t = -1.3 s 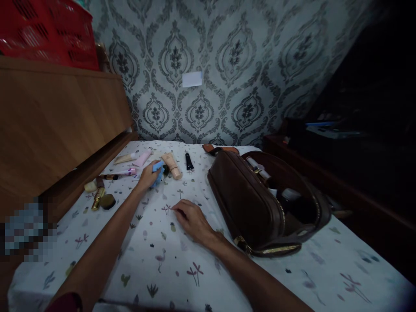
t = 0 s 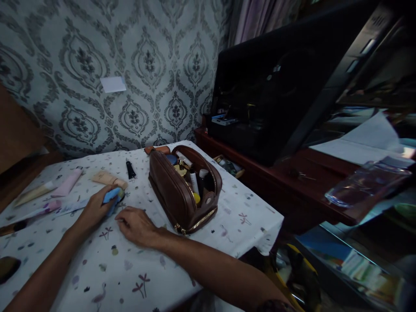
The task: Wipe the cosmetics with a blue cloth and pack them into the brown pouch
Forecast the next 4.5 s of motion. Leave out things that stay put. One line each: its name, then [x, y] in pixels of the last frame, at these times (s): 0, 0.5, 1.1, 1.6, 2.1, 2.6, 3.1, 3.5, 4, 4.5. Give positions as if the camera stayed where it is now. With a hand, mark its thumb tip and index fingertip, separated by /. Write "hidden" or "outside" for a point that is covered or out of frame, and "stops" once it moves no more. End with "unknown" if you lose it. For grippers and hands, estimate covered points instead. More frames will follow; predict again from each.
blue cloth: [112, 197] [105, 211] [116, 214] [113, 214] [116, 215] [105, 215] [109, 215] [105, 215] [115, 211] [115, 213]
small green jar with dark lid: [120, 195] [123, 208] [129, 211] [127, 214] [125, 218] [122, 215] [124, 211] stops
left hand: [117, 195]/[119, 189] [114, 200]/[117, 194] [121, 206]/[124, 207] [119, 206]/[122, 206] [119, 210]/[120, 209] [115, 202]/[114, 209] [119, 208]/[118, 211] [114, 203]/[117, 207] [129, 215]/[121, 200] [130, 216]/[123, 203]
right hand: [119, 224]/[113, 221] [123, 220]/[122, 199] [127, 219]/[123, 205] [124, 222]/[120, 209] [126, 225]/[117, 200] [118, 225]/[118, 201] [112, 223]/[118, 204] [116, 206]/[120, 204] [115, 208]/[120, 206] [118, 203]/[121, 211]

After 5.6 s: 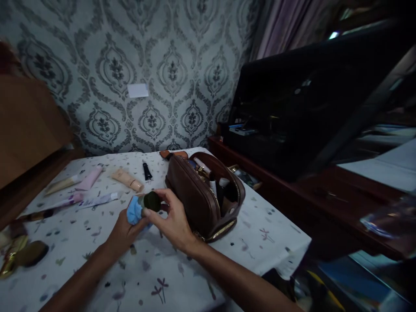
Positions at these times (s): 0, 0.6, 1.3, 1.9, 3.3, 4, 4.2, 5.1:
blue cloth: [135, 211] [197, 210] [197, 212] [196, 212] [158, 225] [112, 200] stops
small green jar with dark lid: [150, 203] [225, 164] hidden hidden hidden hidden hidden hidden
white tube with purple print: [99, 200] [99, 200] [99, 200] [99, 200] [99, 200] [87, 203] [86, 202] [95, 196]
left hand: [151, 212]/[150, 211] [182, 201]/[210, 189] [191, 204]/[213, 194] [190, 206]/[211, 193] [162, 250]/[168, 222] [104, 207]/[110, 194] [104, 206]/[110, 195] [106, 207]/[117, 195]
right hand: [145, 211]/[150, 195] [225, 168]/[227, 154] [213, 195]/[204, 188] [211, 190]/[206, 190] [181, 241]/[182, 254] [122, 224]/[126, 230] [124, 222]/[129, 228] [125, 223]/[129, 228]

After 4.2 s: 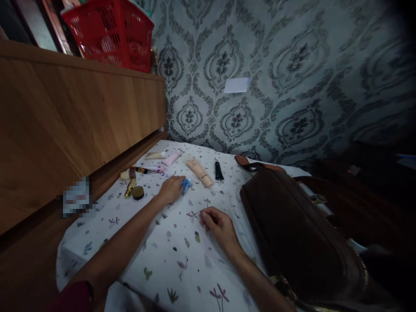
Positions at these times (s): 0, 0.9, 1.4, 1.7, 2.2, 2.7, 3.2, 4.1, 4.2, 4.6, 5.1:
blue cloth: [186, 185] [188, 187] [186, 189] hidden hidden hidden [202, 215] [195, 209] [192, 206] [183, 196] [179, 193]
white tube with purple print: [168, 176] [175, 175] [176, 171] [176, 173] [185, 195] [187, 197] [187, 199] [201, 211] [199, 210] [194, 206] [191, 206]
left hand: [180, 186]/[185, 179] [182, 188]/[191, 182] [180, 187]/[189, 185] [184, 189]/[190, 186] [201, 202]/[203, 202] [205, 206]/[208, 208] [204, 203]/[204, 206] [195, 199]/[196, 200] [191, 196]/[193, 196] [182, 188]/[183, 188] [178, 185]/[179, 186]
right hand: [200, 211]/[199, 217] [200, 212]/[199, 217] [201, 213]/[199, 217] [203, 212]/[202, 210] [203, 216]/[204, 206] [207, 217]/[205, 207] [205, 219]/[205, 212] [205, 219]/[205, 213] [205, 220]/[205, 214] [206, 220]/[205, 214] [205, 220]/[201, 212]

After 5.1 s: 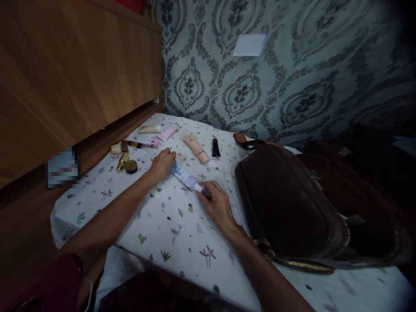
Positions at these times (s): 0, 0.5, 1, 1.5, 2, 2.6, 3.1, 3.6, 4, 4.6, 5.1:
blue cloth: [174, 167] [188, 164] [199, 187] [193, 186] [178, 176] [201, 181] [198, 179] [194, 182] [196, 177] [194, 184] [198, 191]
white tube with purple print: [187, 179] [193, 181] [188, 183] [200, 186] [201, 180] [210, 183] [219, 170] [219, 183] [212, 200] [209, 203] [212, 212]
left hand: [174, 159]/[175, 161] [189, 154]/[191, 155] [200, 178]/[201, 181] [195, 176]/[194, 178] [182, 165]/[183, 167] [195, 177]/[199, 176] [201, 174]/[199, 178] [202, 175]/[199, 177] [204, 169]/[207, 166] [211, 180]/[210, 176] [213, 182]/[210, 179]
right hand: [200, 192]/[196, 185] [208, 180]/[207, 182] [203, 181]/[206, 190] [207, 180]/[213, 189] [219, 177]/[222, 185] [218, 179]/[222, 187] [216, 177]/[215, 176] [222, 176]/[219, 186] [206, 184]/[210, 196] [211, 185]/[204, 189] [206, 194]/[217, 170]

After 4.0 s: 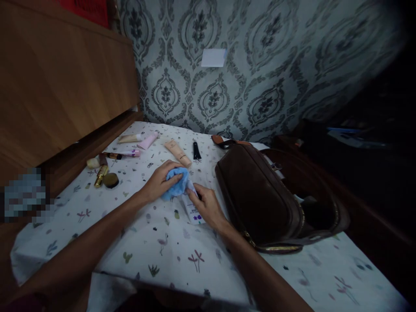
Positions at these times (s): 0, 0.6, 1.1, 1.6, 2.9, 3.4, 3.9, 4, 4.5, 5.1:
blue cloth: [176, 183] [175, 190] [179, 196] [200, 208] hidden [188, 190] [189, 192] [189, 192] [192, 197] [191, 196]
white tube with purple print: [194, 203] [191, 206] [195, 214] [237, 213] [322, 166] [294, 167] [286, 169] [285, 168] [281, 168] [289, 173]
left hand: [183, 174]/[186, 170] [190, 184]/[190, 179] [191, 186]/[190, 182] [210, 203]/[208, 192] unknown
right hand: [187, 188]/[192, 199] [190, 188]/[186, 193] [187, 198]/[195, 173] [232, 209]/[238, 180] [351, 187]/[354, 188] [315, 179]/[311, 179] [311, 181]/[305, 183] [309, 180]/[300, 181] [292, 174]/[294, 179] [323, 174]/[318, 160]

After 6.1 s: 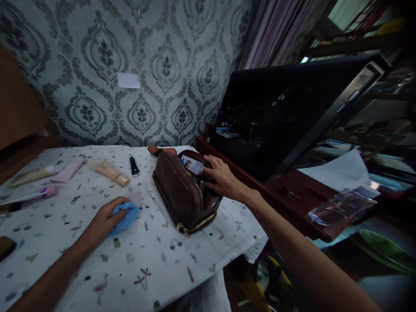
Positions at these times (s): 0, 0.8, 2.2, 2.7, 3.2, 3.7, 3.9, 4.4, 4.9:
left hand: [131, 207]/[133, 206] [131, 207]/[133, 206] [131, 208]/[134, 209] [132, 208]/[134, 211] [131, 209]/[135, 211] [132, 209]/[135, 212] stops
right hand: [204, 182]/[199, 176] [205, 183]/[201, 175] [204, 174]/[200, 175] [201, 170]/[191, 165] [205, 172]/[196, 170] [206, 171]/[199, 169] [207, 169]/[200, 169] [204, 169]/[199, 169] [201, 167]/[198, 167]

